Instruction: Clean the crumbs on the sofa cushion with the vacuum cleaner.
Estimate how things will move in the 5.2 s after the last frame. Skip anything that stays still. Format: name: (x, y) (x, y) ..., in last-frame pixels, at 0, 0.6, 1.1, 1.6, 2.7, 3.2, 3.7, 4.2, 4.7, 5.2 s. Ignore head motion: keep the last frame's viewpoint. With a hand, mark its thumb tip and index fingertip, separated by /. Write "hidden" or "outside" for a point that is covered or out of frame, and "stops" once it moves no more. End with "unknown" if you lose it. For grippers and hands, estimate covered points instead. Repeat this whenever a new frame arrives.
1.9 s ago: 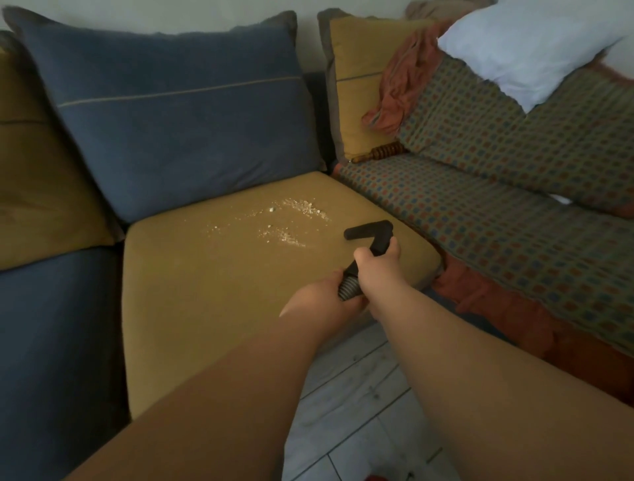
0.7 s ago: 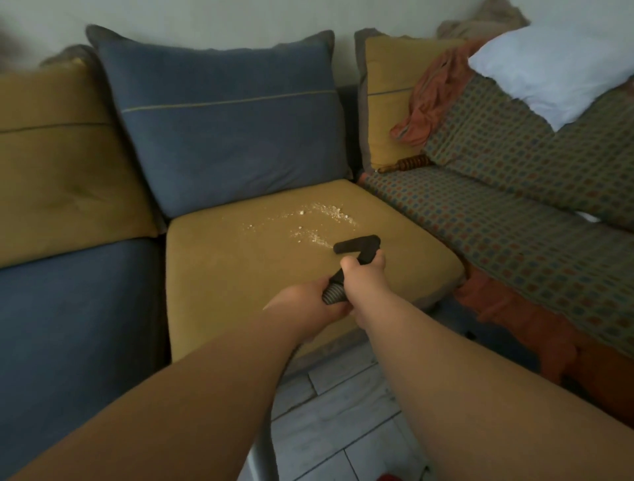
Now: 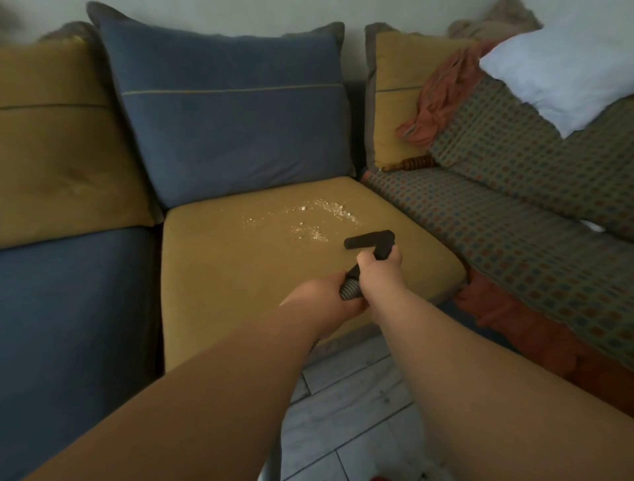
black vacuum nozzle with gray ribbed hose: (381, 251) (335, 249) (358, 243) (320, 242) (329, 237) (351, 230) (326, 228) (350, 221) (297, 223) (380, 231)
left hand: (365, 297)/(348, 293) (323, 299)/(307, 296) (346, 287)/(330, 282) (309, 289)/(295, 283) (318, 281)/(303, 267) (339, 271)/(325, 266) (317, 269)/(303, 255) (340, 259)/(325, 250) (296, 265)/(275, 254) (370, 271)/(353, 265)
right hand: (365, 256)/(395, 245) (321, 253)/(350, 242) (344, 248)/(372, 237) (307, 246)/(335, 235) (316, 242)/(341, 229) (337, 235)/(363, 223) (314, 231)/(337, 221) (336, 226)/(359, 215) (286, 228)/(307, 215) (366, 234)/(389, 226)

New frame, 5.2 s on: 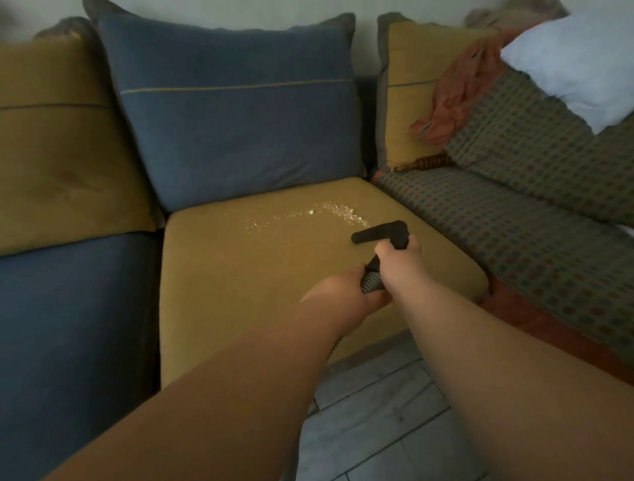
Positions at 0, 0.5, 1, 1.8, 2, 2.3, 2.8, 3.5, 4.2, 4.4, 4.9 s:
black vacuum nozzle with gray ribbed hose: (398, 242) (438, 244) (422, 238) (433, 233) (436, 229) (420, 225) (400, 225) (396, 217) (404, 217) (396, 214) (374, 214)
left hand: (389, 290)/(367, 281) (430, 291)/(406, 278) (414, 284)/(391, 270) (424, 275)/(401, 262) (427, 270)/(407, 259) (413, 263)/(393, 254) (397, 266)/(373, 249) (390, 255)/(370, 245) (397, 256)/(377, 241) (388, 251)/(369, 238) (372, 252)/(350, 247)
right hand: (382, 246)/(407, 235) (422, 247)/(448, 239) (405, 240)/(428, 232) (419, 233)/(440, 226) (422, 232)/(446, 224) (406, 227)/(431, 219) (387, 229)/(404, 219) (383, 220)/(404, 210) (391, 221)/(413, 212) (384, 218)/(406, 208) (362, 219)/(380, 207)

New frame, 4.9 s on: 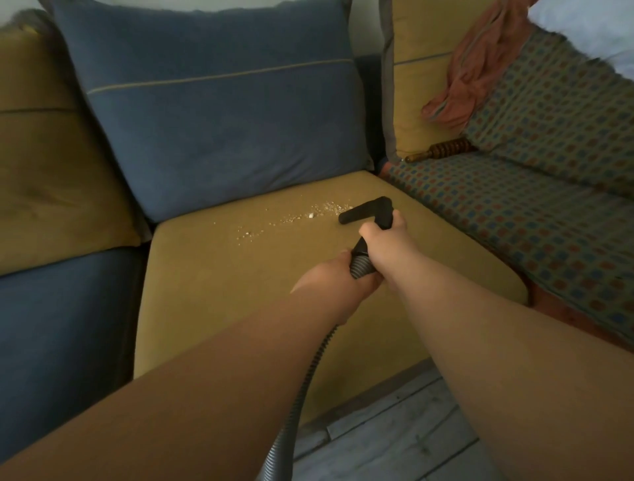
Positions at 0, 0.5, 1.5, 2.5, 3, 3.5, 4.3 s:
black vacuum nozzle with gray ribbed hose: (382, 221) (351, 233) (251, 252) (267, 241) (242, 233) (245, 233) (215, 230)
left hand: (381, 273)/(353, 264) (349, 290)/(325, 281) (250, 320)/(223, 291) (260, 299)/(238, 276) (237, 289)/(216, 271) (241, 292)/(221, 274) (209, 282)/(192, 270)
right hand: (367, 227)/(391, 210) (336, 240)/(361, 220) (234, 264)/(269, 235) (249, 251)/(281, 228) (225, 245)/(253, 222) (230, 244)/(264, 219) (197, 240)/(227, 218)

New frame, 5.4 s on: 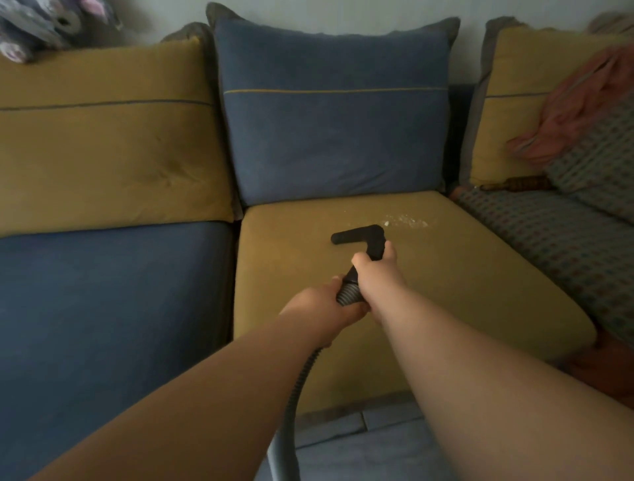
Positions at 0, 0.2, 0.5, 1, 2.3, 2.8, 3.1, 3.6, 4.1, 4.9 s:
black vacuum nozzle with gray ribbed hose: (374, 251) (387, 259) (392, 255) (375, 233) (381, 246) (419, 279) (431, 283) (404, 252) (402, 245) (412, 246)
left hand: (366, 306)/(344, 276) (377, 316)/(357, 293) (380, 311)/(361, 287) (363, 278)/(342, 253) (372, 300)/(350, 271) (403, 336)/(383, 313) (407, 331)/(395, 303) (380, 286)/(372, 265) (380, 281)/(370, 260) (389, 283)/(379, 262)
right hand: (358, 258)/(384, 241) (370, 266)/(402, 245) (377, 262)/(406, 242) (362, 241)/(389, 224) (365, 257)/(395, 236) (398, 283)/(431, 269) (410, 285)/(439, 276) (387, 254)/(412, 249) (385, 247)/(411, 242) (394, 248)/(421, 243)

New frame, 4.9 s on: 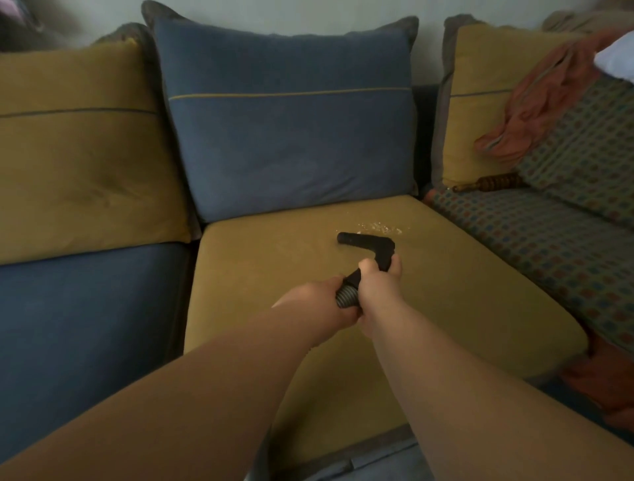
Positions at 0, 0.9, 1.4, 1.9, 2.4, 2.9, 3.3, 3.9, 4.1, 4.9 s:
black vacuum nozzle with gray ribbed hose: (382, 261) (425, 275) (408, 259) (391, 251) (444, 274) (369, 281) (306, 297) (521, 323) (543, 311) (474, 255)
left hand: (357, 308)/(346, 283) (402, 329)/(385, 296) (387, 305)/(371, 275) (371, 299)/(356, 280) (424, 330)/(405, 298) (356, 344)/(334, 327) (293, 382)/(271, 354) (509, 403)/(468, 353) (532, 380)/(490, 336) (460, 301)/(441, 276)
right hand: (362, 264)/(393, 255) (404, 277)/(435, 267) (388, 262)/(418, 252) (373, 255)/(401, 246) (423, 275)/(455, 266) (349, 283)/(380, 267) (289, 303)/(320, 281) (489, 321)/(519, 307) (514, 309)/(543, 299) (457, 258)/(485, 249)

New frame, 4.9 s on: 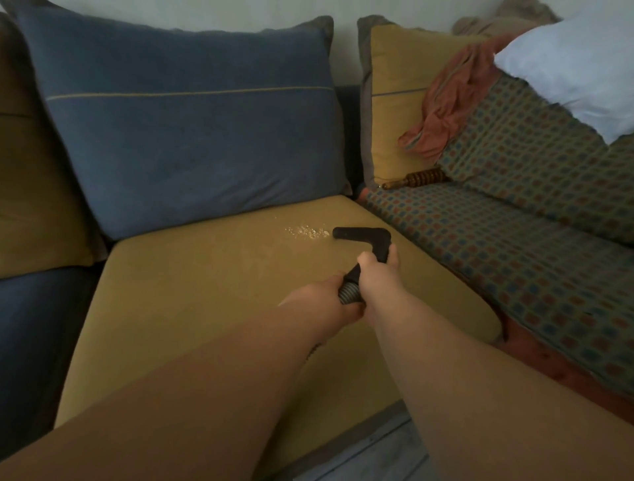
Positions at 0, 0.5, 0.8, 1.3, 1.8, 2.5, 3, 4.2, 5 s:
black vacuum nozzle with gray ribbed hose: (379, 254) (363, 236) (352, 228) (359, 230) (362, 247) (359, 228) (341, 217) (417, 232) (351, 205)
left hand: (363, 305)/(348, 280) (350, 282)/(335, 266) (343, 273)/(325, 252) (348, 279)/(333, 262) (347, 301)/(333, 288) (342, 277)/(336, 266) (328, 265)/(319, 248) (411, 285)/(397, 266) (348, 248)/(338, 238)
right hand: (365, 258)/(394, 246) (350, 241)/(376, 228) (339, 233)/(364, 219) (345, 234)/(364, 220) (346, 255)/(370, 241) (343, 235)/(374, 224) (323, 223)/(355, 213) (400, 241)/(425, 231) (336, 218)/(352, 211)

